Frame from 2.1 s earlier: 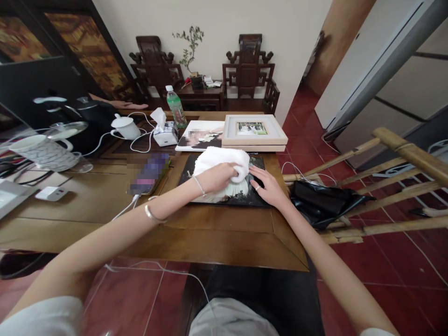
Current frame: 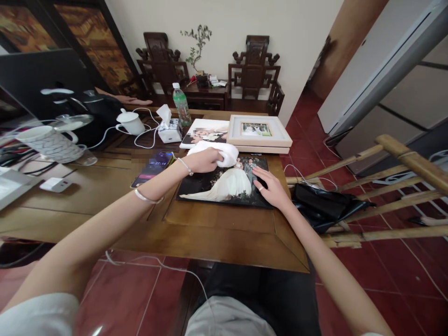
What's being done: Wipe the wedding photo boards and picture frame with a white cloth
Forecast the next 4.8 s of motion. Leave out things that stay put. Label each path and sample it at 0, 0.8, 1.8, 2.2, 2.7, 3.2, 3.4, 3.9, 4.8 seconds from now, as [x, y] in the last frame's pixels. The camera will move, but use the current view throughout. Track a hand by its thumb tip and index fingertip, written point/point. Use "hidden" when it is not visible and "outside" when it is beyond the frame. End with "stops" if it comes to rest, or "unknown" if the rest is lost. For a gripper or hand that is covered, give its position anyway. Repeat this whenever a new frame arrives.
white cloth: [215, 152] [208, 181] [194, 209] [199, 168] [193, 161] [183, 200] [193, 179] [201, 158] [217, 156]
left hand: [212, 163]/[213, 170] [205, 199]/[213, 209] [190, 238]/[203, 249] [195, 181]/[196, 188] [187, 176]/[189, 183] [177, 227]/[179, 242] [187, 197]/[192, 207] [201, 172]/[207, 179] [224, 168]/[228, 174]

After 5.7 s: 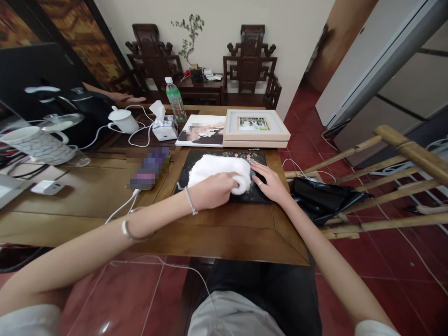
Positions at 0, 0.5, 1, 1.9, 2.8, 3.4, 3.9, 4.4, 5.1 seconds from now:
white cloth: [219, 171] [223, 159] [221, 196] [228, 203] [246, 157] [217, 176] [218, 154] [221, 197] [225, 150]
left hand: [228, 184]/[234, 191] [232, 175]/[237, 178] [235, 224]/[240, 224] [244, 228]/[247, 230] [248, 157]/[249, 161] [224, 194]/[227, 201] [228, 169]/[233, 173] [232, 228]/[240, 235] [231, 160]/[233, 167]

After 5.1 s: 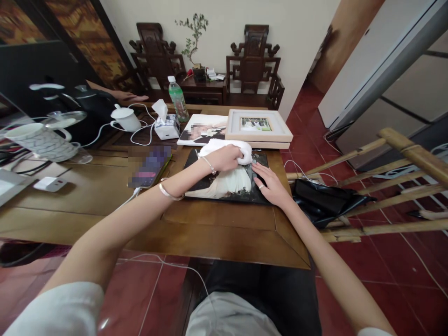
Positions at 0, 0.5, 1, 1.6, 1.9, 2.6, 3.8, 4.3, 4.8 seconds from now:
white cloth: [227, 150] [216, 200] [219, 151] [211, 206] [207, 203] [196, 196] [184, 195] [197, 154] [189, 176]
left hand: [232, 161]/[234, 167] [226, 225]/[233, 234] [223, 161]/[225, 167] [217, 234]/[224, 239] unknown

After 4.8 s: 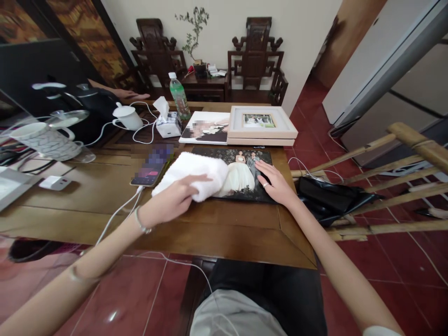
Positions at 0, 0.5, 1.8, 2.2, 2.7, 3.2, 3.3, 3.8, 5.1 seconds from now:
white cloth: [192, 175] [199, 162] [228, 152] [223, 182] [230, 173] [235, 165] [241, 181] [221, 172] [219, 194]
left hand: [188, 196]/[191, 207] [196, 177]/[201, 186] [234, 164]/[241, 171] [231, 205]/[238, 211] unknown
right hand: [258, 176]/[252, 165] [258, 176]/[251, 165] [258, 176]/[251, 164] [258, 176]/[251, 165] [259, 177]/[252, 165] [264, 171]/[260, 155] [265, 172]/[257, 158] [259, 176]/[251, 168] [259, 176]/[252, 165]

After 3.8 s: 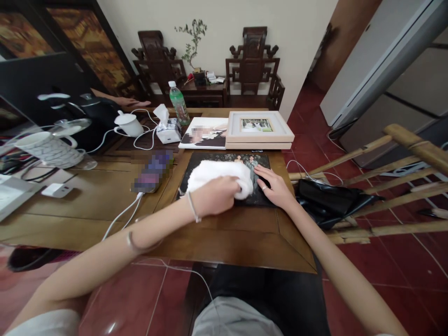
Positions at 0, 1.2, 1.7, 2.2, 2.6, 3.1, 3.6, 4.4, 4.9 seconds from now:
white cloth: [219, 176] [218, 198] [228, 157] [223, 206] [228, 157] [221, 189] [212, 168] [184, 188] [167, 187]
left hand: [227, 193]/[233, 201] [231, 224]/[237, 226] [238, 171]/[243, 176] [240, 239]/[243, 240] [235, 171]/[238, 178] [232, 212]/[236, 220] [217, 182]/[223, 188] [182, 213]/[194, 210] [175, 203]/[164, 189]
right hand: [257, 180]/[250, 171] [257, 180]/[250, 169] [258, 179]/[251, 168] [258, 180]/[251, 168] [258, 180]/[251, 168] [257, 180]/[251, 169] [257, 180]/[251, 168] [232, 196]/[228, 180] [199, 198]/[189, 187]

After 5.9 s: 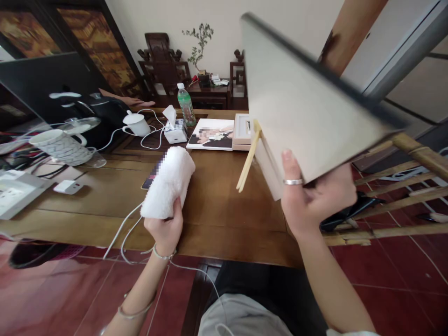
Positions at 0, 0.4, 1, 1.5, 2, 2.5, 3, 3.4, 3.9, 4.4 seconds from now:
white cloth: [169, 182] [180, 185] [203, 189] [196, 182] [193, 182] [193, 182] [205, 165] [205, 189] [208, 163] [203, 195]
dark wedding photo board with white back: [308, 117] [287, 168] [263, 179] [245, 179] [240, 178] stops
left hand: [178, 201]/[171, 195] [184, 207]/[179, 190] [215, 207]/[214, 216] [204, 200]/[202, 209] [204, 202]/[199, 208] [203, 201]/[200, 209] [205, 179]/[213, 182] [210, 210]/[217, 213] [210, 179]/[218, 184] [199, 219]/[207, 228]
right hand: [286, 160]/[301, 135] [305, 175]/[336, 169] [281, 187]/[300, 181] [279, 195]/[284, 202] [276, 194]/[284, 202] [276, 195]/[284, 204] [262, 182]/[260, 171] stops

